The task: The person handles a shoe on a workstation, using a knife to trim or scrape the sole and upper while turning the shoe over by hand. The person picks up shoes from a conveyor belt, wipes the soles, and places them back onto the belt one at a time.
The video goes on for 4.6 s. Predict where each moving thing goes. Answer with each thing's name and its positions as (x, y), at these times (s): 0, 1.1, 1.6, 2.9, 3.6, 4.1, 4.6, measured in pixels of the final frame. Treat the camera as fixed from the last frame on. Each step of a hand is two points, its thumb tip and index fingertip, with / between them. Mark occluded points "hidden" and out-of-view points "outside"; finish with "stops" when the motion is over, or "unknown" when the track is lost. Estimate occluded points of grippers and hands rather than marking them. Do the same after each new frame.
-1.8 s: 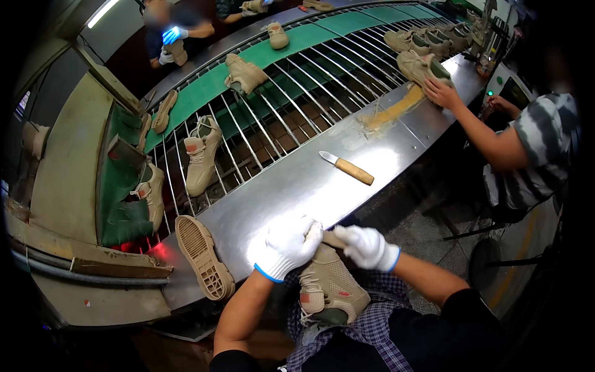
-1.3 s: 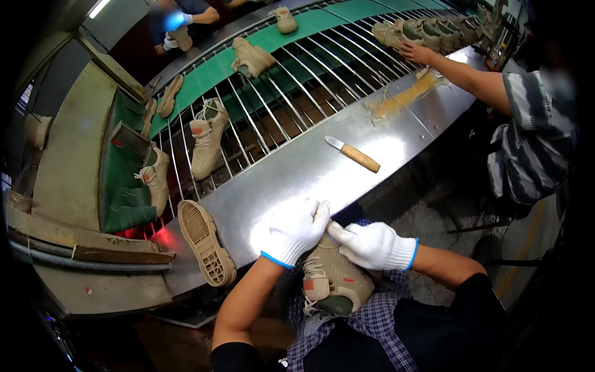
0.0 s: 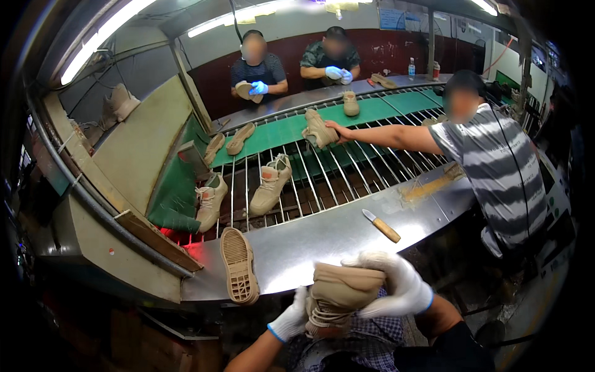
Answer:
beige sneaker with sole: (340, 293) (358, 295) (357, 292) (352, 243) (325, 213) (287, 218) (309, 197)
wooden-handled knife: (381, 226) (381, 226) (381, 226) hidden hidden (390, 214) (339, 218)
left hand: (305, 278)/(326, 279) (364, 324)/(352, 300) (363, 320)/(350, 297) (352, 271)/(327, 224) (330, 234)/(305, 207) (287, 219)/(259, 214) (318, 213)/(297, 192)
right hand: (362, 316)/(358, 260) (366, 324)/(369, 294) (363, 322)/(366, 291) (371, 218)/(360, 209) (343, 192)/(337, 177) (392, 220)/(393, 210) (336, 232)/(338, 210)

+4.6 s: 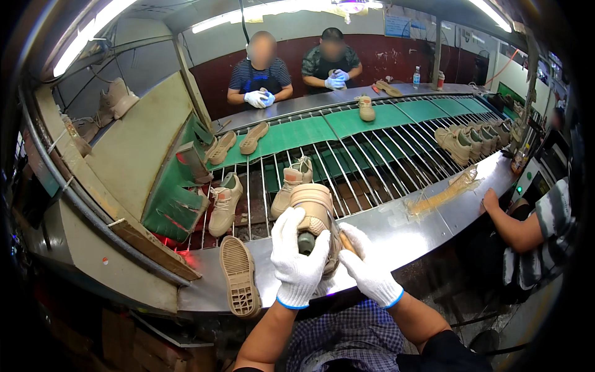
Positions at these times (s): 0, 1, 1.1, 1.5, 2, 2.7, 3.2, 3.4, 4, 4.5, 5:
beige sneaker with sole: (313, 219) (364, 236) (368, 247) (355, 259) (357, 274) (314, 233) (337, 237) (331, 237) (342, 238) (294, 237) (295, 256)
wooden-handled knife: (345, 241) (396, 258) (400, 265) (391, 270) (393, 286) (352, 251) (360, 245) (357, 245) (373, 242) (337, 263) (308, 273)
left hand: (323, 235)/(300, 213) (376, 277)/(369, 240) (375, 264)/(351, 211) (362, 276)/(354, 228) (366, 287)/(366, 236) (307, 209)/(301, 192) (350, 248)/(332, 198) (344, 247)/(321, 192) (352, 235)/(343, 193) (280, 222)/(274, 204) (275, 264)/(265, 252)
right hand: (341, 254)/(343, 228) (387, 275)/(391, 247) (390, 280)/(394, 255) (384, 283)/(380, 258) (388, 293)/(374, 268) (347, 263)/(344, 237) (359, 258)/(350, 237) (354, 259)/(348, 230) (364, 253)/(365, 226) (322, 273)/(331, 245) (299, 294)/(309, 269)

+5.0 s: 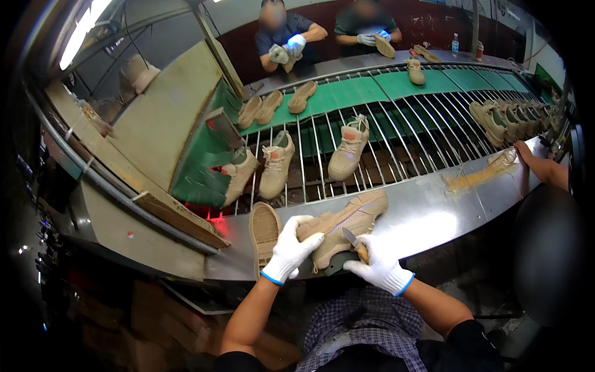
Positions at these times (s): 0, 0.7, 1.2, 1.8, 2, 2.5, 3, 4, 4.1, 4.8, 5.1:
beige sneaker with sole: (344, 226) (357, 209) (358, 209) (353, 211) (351, 212) (353, 216) (339, 222) (340, 225) (341, 225) (345, 225) (340, 230)
wooden-handled knife: (358, 246) (348, 237) (370, 220) (361, 231) (349, 226) (369, 220) (417, 205) (353, 237) (351, 237) (372, 222) (368, 221)
left hand: (322, 235)/(312, 221) (353, 244)/(334, 209) (351, 246)/(335, 208) (342, 249)/(323, 207) (340, 251)/(315, 213) (336, 251)/(317, 213) (386, 200)/(381, 185) (320, 231)/(319, 213) (320, 230)/(320, 212) (355, 232)/(340, 194) (358, 238)/(341, 193)
right hand: (345, 268)/(357, 241) (353, 237)/(362, 227) (373, 227)/(388, 217) (362, 238)/(375, 230) (350, 235)/(365, 227) (361, 225)/(374, 219) (411, 216)/(420, 205) (361, 249)/(370, 238) (360, 249)/(368, 238) (380, 235)/(381, 218) (371, 235)/(367, 216)

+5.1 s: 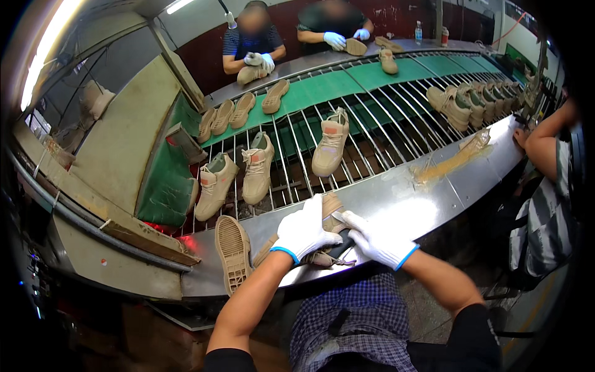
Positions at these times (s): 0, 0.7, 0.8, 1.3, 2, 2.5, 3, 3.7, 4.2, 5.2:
beige sneaker with sole: (318, 232) (322, 232) (321, 233) (314, 229) (302, 250) (311, 227) (319, 254) (316, 262) (378, 164) (394, 135)
wooden-handled knife: (346, 221) (335, 235) (336, 240) (370, 228) (409, 211) stops
left hand: (338, 239)/(315, 194) (336, 236)/(319, 198) (333, 238)/(316, 201) (338, 229)/(323, 189) (325, 281)/(330, 267) (338, 258)/(312, 226) (337, 286)/(338, 270) (317, 302)/(325, 291) (299, 264)/(284, 248) (297, 261)/(279, 248)
right hand: (351, 234)/(344, 215) (333, 244)/(331, 225) (338, 251)/(332, 232) (337, 242)/(337, 228) (348, 227)/(342, 221) (349, 206)/(347, 192) (350, 260)/(367, 241) (322, 249)/(318, 250) (396, 151)/(371, 158) (340, 143)/(338, 130)

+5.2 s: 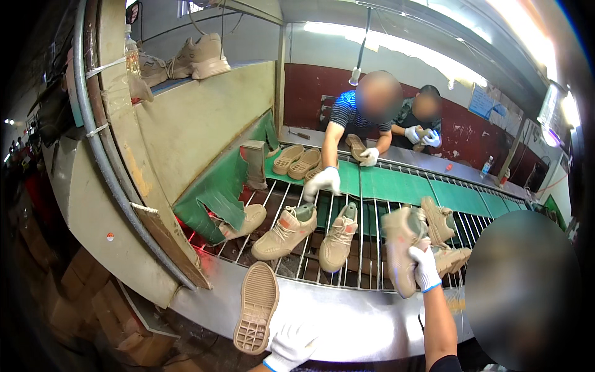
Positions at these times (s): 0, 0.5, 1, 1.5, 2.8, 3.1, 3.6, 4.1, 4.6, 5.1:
tan rubber sole: (257, 308) (257, 308) (257, 308) (257, 308) (257, 308) (262, 333) (354, 314) outside outside (335, 357)
beige sneaker upper on last: (403, 249) (346, 325) (282, 301) (249, 308) (249, 308) (259, 305) (353, 349) outside outside outside
left hand: (322, 341)/(313, 322) (361, 356)/(332, 327) (311, 335)/(272, 314) (212, 350)/(217, 347) (212, 282)/(214, 271) (244, 287)/(250, 275) (354, 362)/(344, 332) outside/(364, 346) outside/(367, 367) (309, 341)/(324, 330)
right hand: (412, 253)/(413, 239) (352, 321)/(355, 305) (305, 262)/(297, 273) (366, 278)/(358, 288) (422, 305)/(391, 293) (300, 306)/(284, 307) (376, 326)/(355, 313) (382, 362)/(362, 355) (381, 367)/(362, 365) outside

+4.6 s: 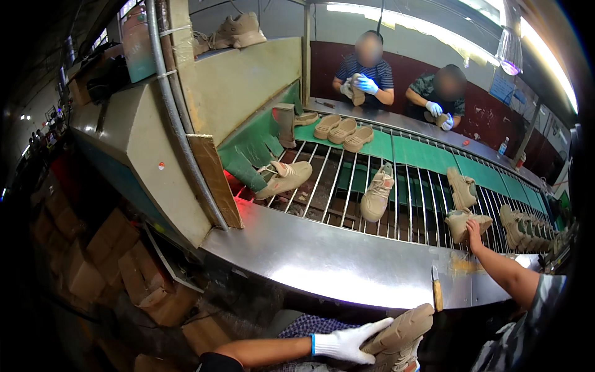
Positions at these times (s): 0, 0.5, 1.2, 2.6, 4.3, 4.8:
tan rubber sole: (398, 332) (361, 289) (333, 272) (371, 310) (367, 307) (364, 315)
beige sneaker upper on last: (400, 356) (362, 365) (375, 335) (359, 347) stops
left hand: (371, 354)/(387, 315) (335, 275)/(349, 263) (329, 227)/(320, 224) (360, 340)/(373, 304) (353, 327)/(358, 307) (351, 341)/(372, 308)
right hand: (399, 322)/(380, 321) (392, 337)/(372, 338) (396, 325)/(371, 323) (370, 338)/(353, 337) (376, 330)/(387, 294) (382, 333)/(389, 304)

